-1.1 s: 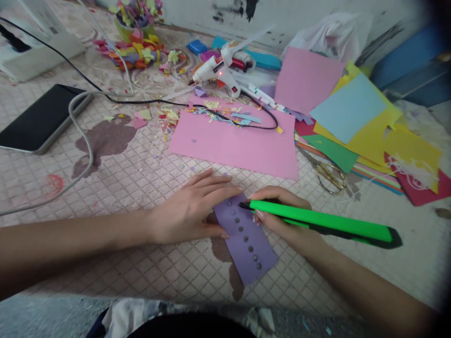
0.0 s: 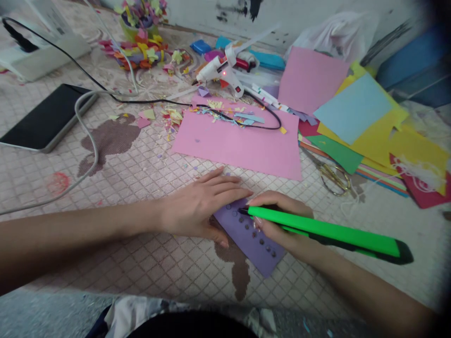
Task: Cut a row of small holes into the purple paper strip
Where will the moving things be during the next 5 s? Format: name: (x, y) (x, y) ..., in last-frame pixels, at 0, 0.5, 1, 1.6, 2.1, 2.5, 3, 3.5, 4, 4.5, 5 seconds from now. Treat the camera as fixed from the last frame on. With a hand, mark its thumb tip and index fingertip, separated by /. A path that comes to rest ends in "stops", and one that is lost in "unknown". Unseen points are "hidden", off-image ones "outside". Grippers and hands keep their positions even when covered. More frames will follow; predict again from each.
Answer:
left hand: (230, 240)/(253, 196) (228, 231)/(252, 196) (230, 232)/(252, 197) (230, 231)/(252, 196) (229, 230)/(251, 196) (232, 237)/(249, 197) stops

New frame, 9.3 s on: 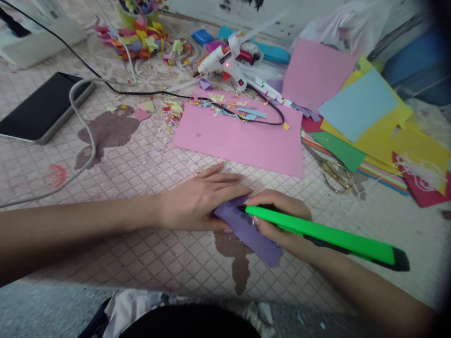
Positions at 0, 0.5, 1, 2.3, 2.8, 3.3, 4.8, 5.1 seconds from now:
purple paper strip: (253, 226) (253, 226) (253, 226) (254, 222) (253, 223) (254, 220) (253, 214) (253, 214)
green utility knife: (323, 234) (324, 235) (324, 234) (326, 236) (322, 241) (330, 237) (334, 239) (335, 239)
left hand: (234, 231)/(251, 193) (234, 232)/(251, 194) (234, 231)/(251, 194) (228, 223)/(253, 195) (229, 223)/(254, 195) (230, 227)/(250, 195) (222, 221)/(253, 192) (226, 227)/(254, 194)

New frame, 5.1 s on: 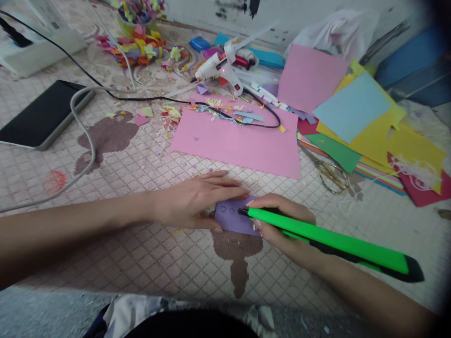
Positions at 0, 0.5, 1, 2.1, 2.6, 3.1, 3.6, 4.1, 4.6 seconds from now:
green utility knife: (330, 240) (330, 237) (330, 238) (338, 228) (331, 232) (331, 237) (326, 238) stops
left hand: (224, 230)/(251, 197) (230, 230)/(251, 194) (229, 228)/(251, 193) (215, 232)/(251, 196) (225, 242)/(252, 195) (231, 242)/(247, 193) (232, 233)/(247, 194) stops
right hand: (256, 218)/(249, 210) (256, 216)/(250, 208) (257, 219)/(251, 211) (263, 213)/(259, 204) (260, 215)/(252, 210) (259, 218)/(251, 215) stops

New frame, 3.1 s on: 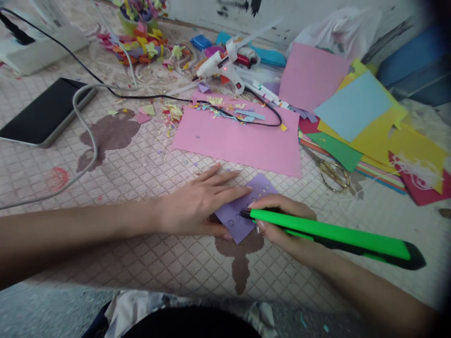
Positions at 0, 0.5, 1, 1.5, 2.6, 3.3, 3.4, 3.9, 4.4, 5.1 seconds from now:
green utility knife: (332, 234) (327, 234) (325, 234) (324, 234) (335, 241) (327, 240) (327, 240) (331, 231) (327, 238) (326, 243)
left hand: (232, 240)/(248, 191) (233, 230)/(248, 192) (230, 227)/(249, 192) (231, 229)/(249, 192) (233, 234)/(250, 192) stops

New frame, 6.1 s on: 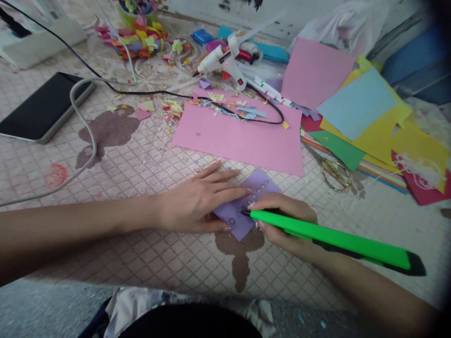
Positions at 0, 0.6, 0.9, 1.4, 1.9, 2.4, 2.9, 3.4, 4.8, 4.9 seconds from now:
green utility knife: (333, 238) (330, 239) (330, 248) (335, 230) (331, 234) (332, 235) (331, 235) (337, 237) (330, 242) (330, 240)
left hand: (229, 226)/(251, 194) (229, 226)/(251, 194) (229, 225)/(249, 193) (234, 236)/(249, 192) (228, 225)/(251, 193) stops

